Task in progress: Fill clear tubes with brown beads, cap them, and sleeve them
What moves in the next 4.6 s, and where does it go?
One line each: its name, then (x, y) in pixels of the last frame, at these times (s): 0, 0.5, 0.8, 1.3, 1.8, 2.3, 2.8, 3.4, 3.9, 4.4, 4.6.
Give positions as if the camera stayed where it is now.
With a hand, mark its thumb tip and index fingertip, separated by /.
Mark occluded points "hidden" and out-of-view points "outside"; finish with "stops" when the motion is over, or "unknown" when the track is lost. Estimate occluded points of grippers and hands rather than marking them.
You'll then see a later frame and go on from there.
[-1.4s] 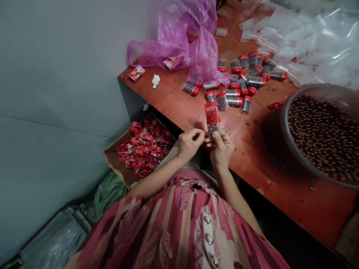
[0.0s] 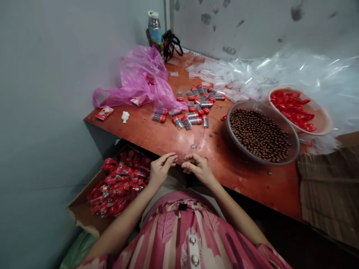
clear plastic tube: hidden hidden hidden hidden hidden hidden (230, 96) (254, 105) (247, 132) (241, 124) (239, 122)
red-capped bead tube: (178, 123) (178, 123) (172, 119) (166, 116) stops
red-capped bead tube: (206, 122) (206, 122) (206, 122) (206, 122) (206, 122) (203, 108) (196, 109) (186, 109) stops
left hand: (173, 157)/(176, 154) (204, 136)/(204, 123) (203, 124)/(201, 114) (195, 113)/(191, 106) (196, 115)/(197, 108) (205, 117)/(210, 116) (194, 112)/(199, 109) (236, 118)/(242, 111) (228, 126)/(235, 113) (220, 121)/(230, 111) (219, 119)/(227, 107)
right hand: (182, 163)/(184, 161) (206, 168)/(207, 169) (217, 163)/(216, 165) (253, 145)/(249, 144) (304, 112)/(299, 111) (252, 97)/(248, 100) (229, 90)/(227, 90) (255, 109)/(250, 104) (248, 134)/(242, 129) (238, 131)/(229, 125) (237, 127)/(235, 118)

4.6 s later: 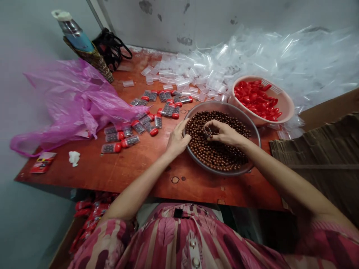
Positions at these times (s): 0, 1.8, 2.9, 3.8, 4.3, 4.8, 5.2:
clear plastic tube: (208, 132) (208, 127) (211, 131) (210, 128) (198, 122) (161, 138) (161, 138)
red cap: hidden hidden (213, 124) (213, 120) (200, 116) (168, 136) (166, 131)
left hand: (187, 135)/(191, 119) (197, 111)/(211, 119) (213, 135)/(216, 128) (211, 127)/(212, 124) (200, 119)/(198, 116) (164, 133)/(166, 132) (161, 126)/(161, 119)
right hand: (208, 138)/(204, 128) (254, 98)/(251, 93) (219, 133)/(213, 128) (211, 136)/(212, 114) (199, 135)/(200, 104) (193, 95)/(194, 93) (196, 90)/(196, 88)

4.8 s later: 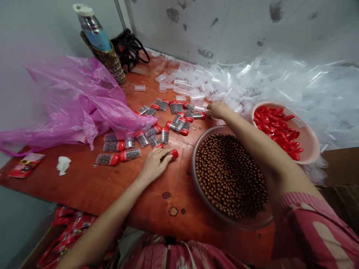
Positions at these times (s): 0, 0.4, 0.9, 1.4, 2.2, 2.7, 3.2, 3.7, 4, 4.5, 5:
clear plastic tube: (167, 157) (167, 157) (168, 156) (168, 156) (171, 172) (184, 251) outside (184, 252) (210, 263) (174, 229) (163, 180)
red cap: (174, 154) (174, 150) (175, 152) (175, 152) (172, 163) (187, 234) outside (187, 236) (214, 248) (175, 219) (166, 170)
clear plastic tube: hidden (209, 105) (222, 157) hidden hidden hidden hidden (226, 173) (225, 170) stops
left hand: (172, 154)/(174, 152) (171, 148)/(172, 139) (212, 170)/(218, 160) (209, 177)/(214, 167) (169, 172)/(172, 164) (183, 259)/(187, 239) outside outside/(191, 223) outside/(210, 210) (174, 245)/(176, 194) (131, 212)/(135, 195)
right hand: (208, 112)/(209, 110) (213, 109)/(213, 106) (227, 162)/(221, 153) (227, 167)/(214, 160) (227, 166)/(213, 160) (227, 167)/(214, 161) (229, 169)/(215, 164) (230, 201)/(220, 181) outside/(206, 246) (174, 237)/(168, 220) (165, 176)/(168, 161)

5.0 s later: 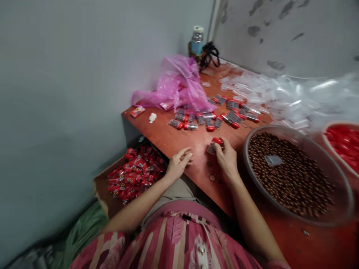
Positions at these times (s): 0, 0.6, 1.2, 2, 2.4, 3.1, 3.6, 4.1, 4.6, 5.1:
clear plastic tube: (213, 148) (223, 137) (223, 133) stops
red cap: (217, 141) (228, 130) (225, 127) stops
stack of red printed sleeves: (137, 111) (137, 111) (138, 110) (177, 137) (183, 141) (196, 143) (196, 142) (188, 153) (197, 141) (189, 149)
left hand: (191, 154)/(191, 148) (145, 126)/(146, 123) (141, 113)/(137, 108) (181, 141)/(179, 127) (185, 143)/(186, 137) (150, 115)/(156, 114) (151, 112)/(150, 100) (166, 143)/(168, 140) (172, 144)/(174, 140) (183, 146)/(185, 142)
right hand: (217, 143)/(219, 137) (225, 131)/(231, 127) (225, 128)/(230, 125) (181, 136)/(181, 131) (189, 141)/(189, 138) (200, 141)/(203, 140) (199, 141)/(203, 140) (192, 149)/(196, 150) (201, 141)/(201, 144) (194, 159)/(191, 153)

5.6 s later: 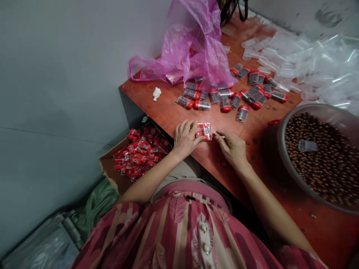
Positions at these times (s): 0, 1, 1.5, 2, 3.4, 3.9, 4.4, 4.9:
stack of red printed sleeves: (204, 132) (206, 128) (201, 127) (203, 132) (189, 122) stops
red printed sleeve: hidden hidden hidden hidden (202, 123) (194, 124) (196, 119) (208, 124)
left hand: (205, 138)/(198, 122) (205, 135)/(203, 120) (197, 127)/(195, 125) (190, 128)/(189, 129) (196, 129)/(193, 118) (158, 96)/(157, 94) (165, 139)/(168, 144) (176, 161)/(174, 170)
right hand: (217, 137)/(215, 132) (205, 131)/(207, 125) (204, 125)/(206, 119) (217, 129)/(216, 128) (202, 125)/(206, 119) (190, 122)/(197, 118) (202, 119)/(205, 114) (210, 118)/(211, 115)

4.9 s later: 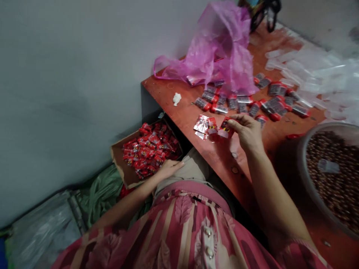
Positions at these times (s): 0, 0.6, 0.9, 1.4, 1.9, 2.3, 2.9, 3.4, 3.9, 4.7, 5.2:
clear plastic tube: (260, 122) (260, 122) (260, 122) (262, 123) (241, 142) (225, 145) (225, 143) stops
red cap: (261, 117) (261, 117) (261, 117) (264, 118) (240, 133) (224, 137) (224, 133) hidden hidden hidden hidden
red printed sleeve: (226, 128) (216, 135) (215, 137) (220, 133) (218, 134) (218, 132) (222, 131) (225, 127) (226, 128) (222, 128) (226, 128)
left hand: (187, 159)/(183, 167) (216, 136)/(211, 141) (222, 141)/(215, 145) (223, 135)/(215, 140) (214, 123)/(209, 129) (217, 125)/(214, 130) (230, 134)/(225, 132) (232, 135)/(228, 137) (232, 136)/(228, 142) (232, 138)/(230, 138) (227, 134)/(223, 144)
right hand: (229, 121)/(230, 119) (214, 131)/(218, 125) (216, 134)/(217, 131) (260, 121)/(263, 126) (239, 145)/(239, 145) (223, 151)/(226, 150) (224, 150)/(228, 150) (225, 149)/(227, 150) (227, 147)/(228, 150) (222, 149)/(226, 151) (225, 146)/(227, 150)

